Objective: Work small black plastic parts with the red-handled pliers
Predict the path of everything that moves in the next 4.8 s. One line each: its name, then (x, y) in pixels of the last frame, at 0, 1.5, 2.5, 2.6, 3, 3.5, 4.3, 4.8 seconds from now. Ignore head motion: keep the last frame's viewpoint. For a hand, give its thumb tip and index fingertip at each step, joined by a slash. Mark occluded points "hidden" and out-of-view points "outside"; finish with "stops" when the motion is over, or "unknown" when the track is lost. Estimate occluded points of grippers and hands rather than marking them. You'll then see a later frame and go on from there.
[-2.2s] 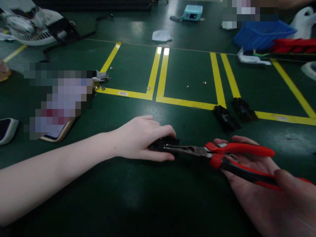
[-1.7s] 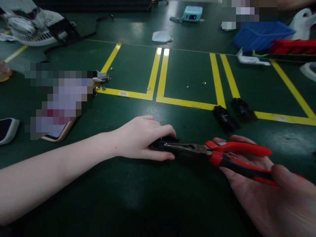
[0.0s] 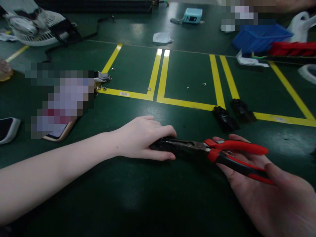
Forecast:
red-handled needle-nose pliers: (221, 152) (226, 157) (232, 153) (233, 153) (227, 152) (230, 151) (233, 152) (234, 152)
small black plastic part: (164, 144) (165, 143) (170, 140) (171, 140) (171, 138) (168, 134) stops
left hand: (174, 158)/(172, 141) (170, 154)/(178, 138) (165, 135)/(186, 135) (165, 134)/(186, 134) (166, 137)/(185, 130) (169, 139)/(182, 121) (169, 137)/(181, 126) (169, 139)/(181, 124)
right hand: (265, 156)/(241, 146) (262, 163)/(253, 140) (291, 157)/(265, 144) (287, 155)/(263, 143) (271, 155)/(252, 141) (279, 155)/(253, 138) (285, 157)/(258, 140) (289, 156)/(259, 138)

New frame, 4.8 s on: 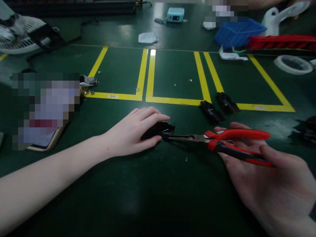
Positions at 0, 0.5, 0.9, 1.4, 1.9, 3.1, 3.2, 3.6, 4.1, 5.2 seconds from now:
red-handled needle-nose pliers: (218, 142) (224, 146) (226, 150) (221, 150) (221, 148) (223, 147) (223, 147) (223, 149) (219, 147) (190, 150)
small black plastic part: (159, 130) (159, 132) (158, 135) (158, 138) (157, 139) (158, 140) (159, 141) (161, 141) (163, 140) (164, 135)
left hand: (160, 136)/(170, 120) (159, 137)/(170, 123) (159, 139)/(171, 127) (159, 140)/(171, 130) (159, 143)/(171, 131) (161, 141)/(169, 138) (161, 142)/(167, 139) (160, 140)/(165, 140) (160, 137)/(161, 140) (166, 148)/(169, 147)
right hand: (262, 140)/(239, 126) (271, 154)/(246, 126) (253, 171)/(262, 130) (249, 167)/(259, 131) (252, 160)/(249, 127) (254, 151)/(249, 124) (255, 153)/(250, 125) (259, 156)/(249, 127) (256, 149)/(242, 127) (199, 173)/(188, 162)

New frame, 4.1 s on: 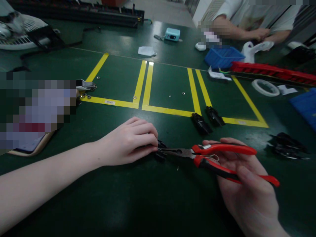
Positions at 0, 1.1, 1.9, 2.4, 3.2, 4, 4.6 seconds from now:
red-handled needle-nose pliers: (206, 157) (181, 158) stops
small black plastic part: (156, 149) (158, 143) (156, 146) (152, 148) stops
left hand: (153, 145)/(155, 148) (159, 157)/(162, 156) (162, 166)/(166, 128) (158, 164)/(164, 139) (158, 157)/(161, 142) (157, 156)/(158, 143) (157, 156)/(157, 144)
right hand: (236, 161)/(225, 140) (189, 181)/(179, 171) (174, 157)/(172, 158) (166, 150)/(162, 151) (158, 150)/(156, 152) (156, 149)/(153, 152) (156, 148)/(154, 150)

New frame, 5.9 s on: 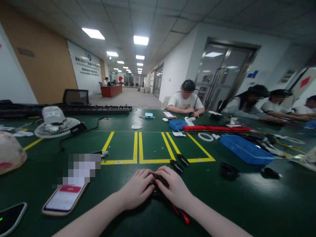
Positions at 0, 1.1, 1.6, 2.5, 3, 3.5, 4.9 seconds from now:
red-handled needle-nose pliers: (174, 203) hidden hidden (172, 173) (170, 177) (170, 182) (171, 190)
small black plastic part: (156, 187) hidden hidden (152, 179) (150, 184) (149, 185) (154, 196)

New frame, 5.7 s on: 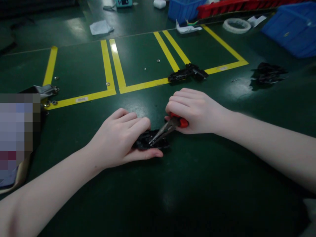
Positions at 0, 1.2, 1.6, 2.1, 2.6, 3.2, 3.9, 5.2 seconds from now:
red-handled needle-nose pliers: (177, 121) (178, 120) (178, 120) (178, 120) (178, 119) (178, 120) (178, 119) (178, 115)
small black plastic part: (150, 141) (150, 143) (152, 141) (151, 141) (151, 142) (152, 141) (150, 144) (143, 125)
left hand: (164, 154)/(144, 136) (165, 157)/(144, 138) (166, 155)/(145, 136) (165, 155)/(146, 138) (166, 155)/(146, 139) (166, 154)/(143, 139) (166, 162)/(142, 142) (151, 129)/(143, 112)
right hand: (168, 118)/(171, 118) (169, 118)/(172, 118) (170, 119)/(172, 119) (169, 119)/(173, 120) (170, 119)/(173, 119) (169, 119)/(173, 119) (169, 119)/(173, 119) (169, 115)/(167, 110)

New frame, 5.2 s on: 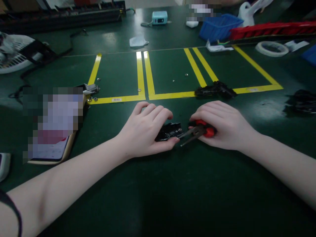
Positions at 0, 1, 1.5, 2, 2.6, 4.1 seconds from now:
red-handled needle-nose pliers: (203, 129) (203, 129) (199, 134) (198, 136) stops
small black plastic part: (168, 132) (169, 137) stops
left hand: (177, 138)/(169, 121) (180, 158)/(178, 125) (183, 155)/(178, 128) (183, 156)/(175, 127) (183, 154)/(176, 126) (186, 157)/(177, 127)
right hand: (193, 128)/(192, 123) (192, 128)/(191, 122) (191, 133)/(189, 127) (190, 136)/(190, 133) (190, 134)/(191, 132) (190, 136)/(193, 135)

